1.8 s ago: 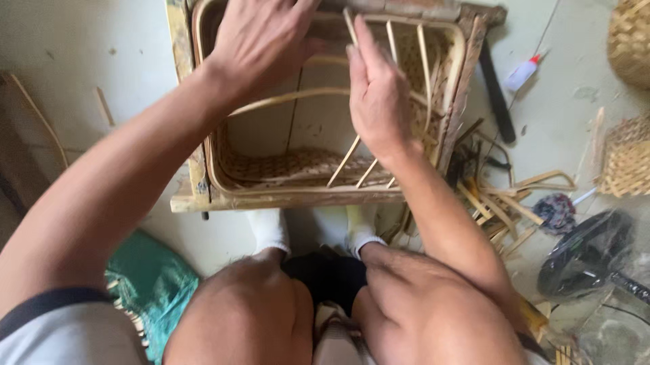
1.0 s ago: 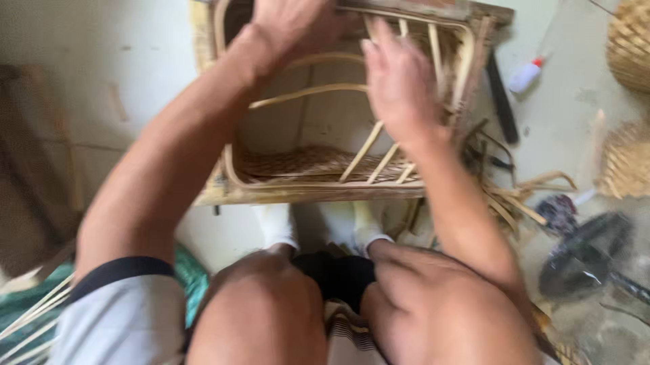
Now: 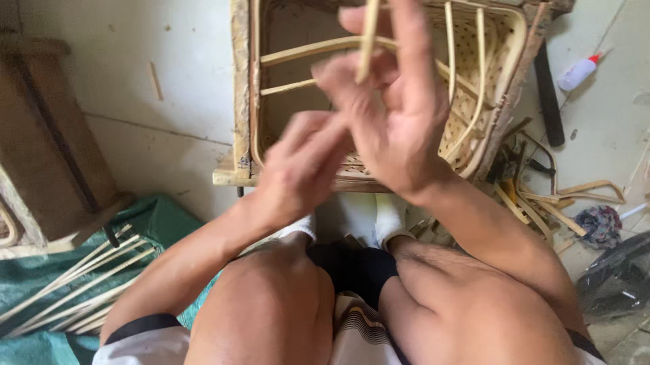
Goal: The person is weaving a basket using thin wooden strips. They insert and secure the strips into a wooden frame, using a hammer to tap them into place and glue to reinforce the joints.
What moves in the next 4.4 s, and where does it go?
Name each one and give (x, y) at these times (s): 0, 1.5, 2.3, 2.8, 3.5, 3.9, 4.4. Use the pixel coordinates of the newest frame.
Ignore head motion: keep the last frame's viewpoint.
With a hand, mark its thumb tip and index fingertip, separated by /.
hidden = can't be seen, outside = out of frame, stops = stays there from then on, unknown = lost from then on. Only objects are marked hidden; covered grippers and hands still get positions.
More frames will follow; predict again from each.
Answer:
dark metal hammer: (547, 89) (547, 89) (547, 89) (547, 89) (547, 89) (540, 79) (594, 141)
thin bamboo strip: (366, 56) (373, 131) (350, 138) (388, 80) stops
left hand: (332, 150)/(344, 116) (318, 24)/outside (278, 175)/(298, 151) (280, 204)/(307, 187) (276, 195)/(303, 181) (277, 190)/(315, 173) (293, 190)/(329, 169)
right hand: (365, 50)/outside (356, 42)/(362, 5) (330, 58)/(354, 15) (556, 189)/(583, 171) (506, 142)/(511, 132) (549, 45)/(548, 38) (570, 168)/(560, 183)

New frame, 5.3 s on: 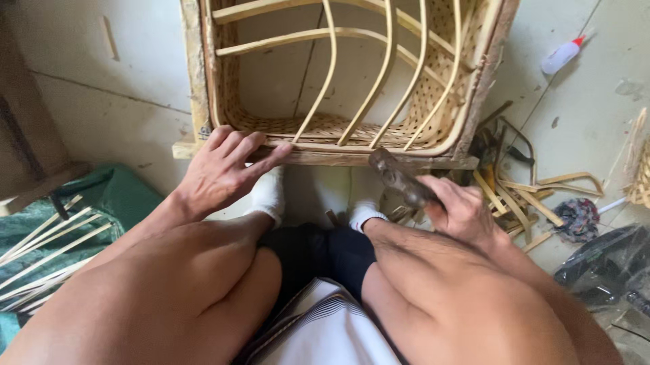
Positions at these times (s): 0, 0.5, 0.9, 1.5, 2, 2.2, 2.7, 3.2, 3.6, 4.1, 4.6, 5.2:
dark metal hammer: (414, 191) (368, 167) (354, 149) (263, 127) (247, 14) (246, 14) outside outside outside outside outside (515, 93)
left hand: (253, 164)/(290, 144) (257, 154)/(252, 131) (206, 127)/(201, 94) (173, 101)/(212, 94) (187, 97)/(215, 97) (203, 101)/(213, 101) outside outside outside (282, 66)/(288, 46) (257, 172)/(257, 140) (254, 168)/(254, 139)
right hand: (422, 193)/(422, 174) (381, 180)/(378, 153) (357, 167)/(350, 145) (275, 140)/(277, 114) (268, 39)/(273, 24) (263, 37)/(267, 32) outside outside outside (515, 21)/(509, 12) (537, 10)/(520, 24) (511, 125)/(501, 126)

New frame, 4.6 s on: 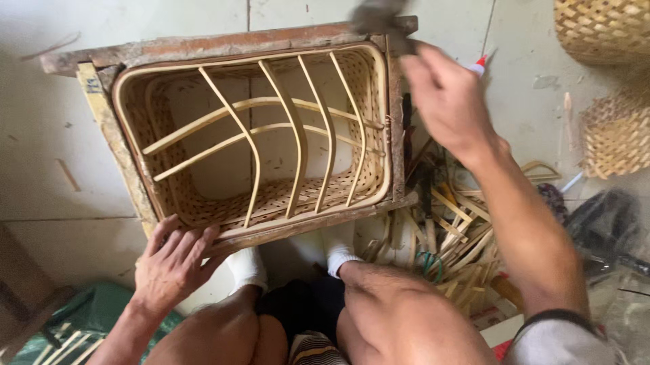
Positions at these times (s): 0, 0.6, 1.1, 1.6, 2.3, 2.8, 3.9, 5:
dark metal hammer: (396, 36) (427, 127) (425, 221) (417, 213) (383, 225) (325, 226) (157, 140) (420, 182)
left hand: (222, 250)/(213, 225) (219, 246)/(211, 223) (212, 248)/(241, 231) (218, 246)/(233, 226) (215, 247)/(244, 222) (222, 238)/(205, 225) (170, 205)/(166, 190) (118, 126)/(131, 127)
right hand: (410, 70)/(404, 80) (432, 155)/(426, 155) (425, 238)/(424, 226) (425, 232)/(426, 223) (400, 235)/(394, 214) (342, 233)/(325, 209) (185, 159)/(165, 133) (389, 239)/(387, 246)

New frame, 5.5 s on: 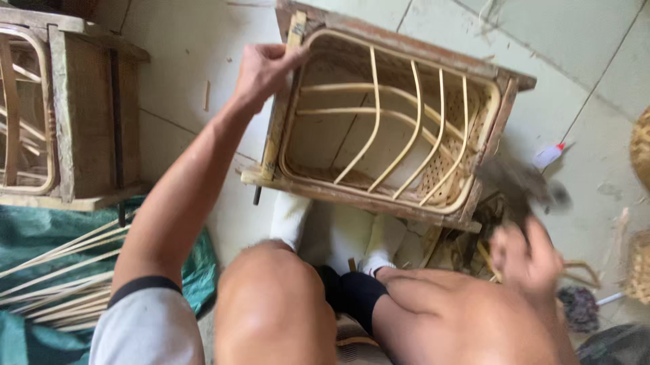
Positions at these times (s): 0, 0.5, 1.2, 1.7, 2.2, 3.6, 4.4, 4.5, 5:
dark metal hammer: (520, 203) (347, 42) (405, 57) (478, 80) (542, 109) (471, 262) (481, 221) (482, 222) (477, 249)
left hand: (304, 52)/(299, 60) (312, 65)/(301, 59) (313, 66)/(304, 56) (346, 68)/(366, 13) (339, 90)/(361, 37) (291, 204)/(290, 191) (280, 167)/(279, 139) (268, 144)/(265, 125) (252, 160)/(244, 133)
right hand: (499, 231)/(496, 227) (363, 73)/(362, 36) (409, 87)/(417, 56) (476, 109)/(485, 77) (531, 138)/(538, 117) (458, 286)/(467, 269) (409, 316)/(403, 293) (409, 314)/(405, 293) (496, 239)/(487, 244)

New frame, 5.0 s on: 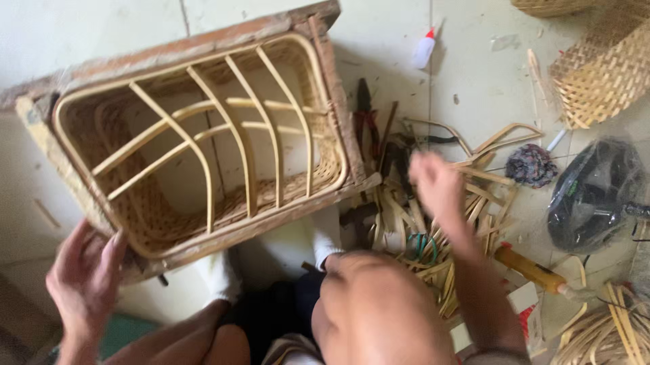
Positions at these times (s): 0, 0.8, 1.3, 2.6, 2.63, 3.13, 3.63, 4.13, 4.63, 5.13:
small glue bottle with red cap: (424, 51) (395, 60) (221, 58) (193, 45) (192, 44) (197, 54) (203, 64) (195, 49) (187, 47) (253, 34)
left hand: (122, 240)/(93, 221) (150, 227)/(110, 208) (137, 127)/(59, 95) (121, 96)/(70, 85) (121, 96)/(68, 84) unknown
right hand: (413, 155)/(411, 162) (376, 72)/(384, 56) (224, 82)/(207, 42) (205, 69)/(178, 33) (204, 69)/(176, 33) unknown

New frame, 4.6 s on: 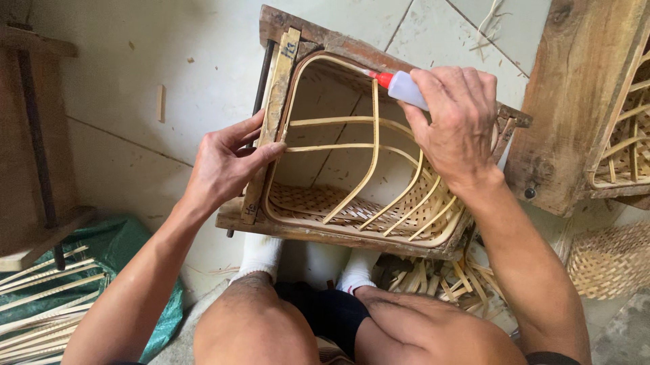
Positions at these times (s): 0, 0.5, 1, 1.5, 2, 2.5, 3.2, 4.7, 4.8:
small glue bottle with red cap: (405, 88) (452, 110) (443, 113) (477, 130) (492, 137) (516, 154) (454, 219) (432, 256) (431, 255)
left hand: (277, 147)/(264, 111) (290, 195)/(279, 166) (296, 243)/(292, 212) (293, 248)/(288, 215) (284, 245)/(283, 215) (277, 248)/(274, 217) (266, 244)/(270, 215) (266, 237)/(268, 214) (266, 237)/(269, 212)
right hand: (407, 103)/(416, 79) (445, 125)/(464, 101) (439, 123)/(455, 104) (470, 140)/(489, 123) (489, 145)/(504, 131) (510, 161)/(527, 147) (455, 222)/(450, 219) (432, 257)/(428, 260) (432, 257)/(428, 261)

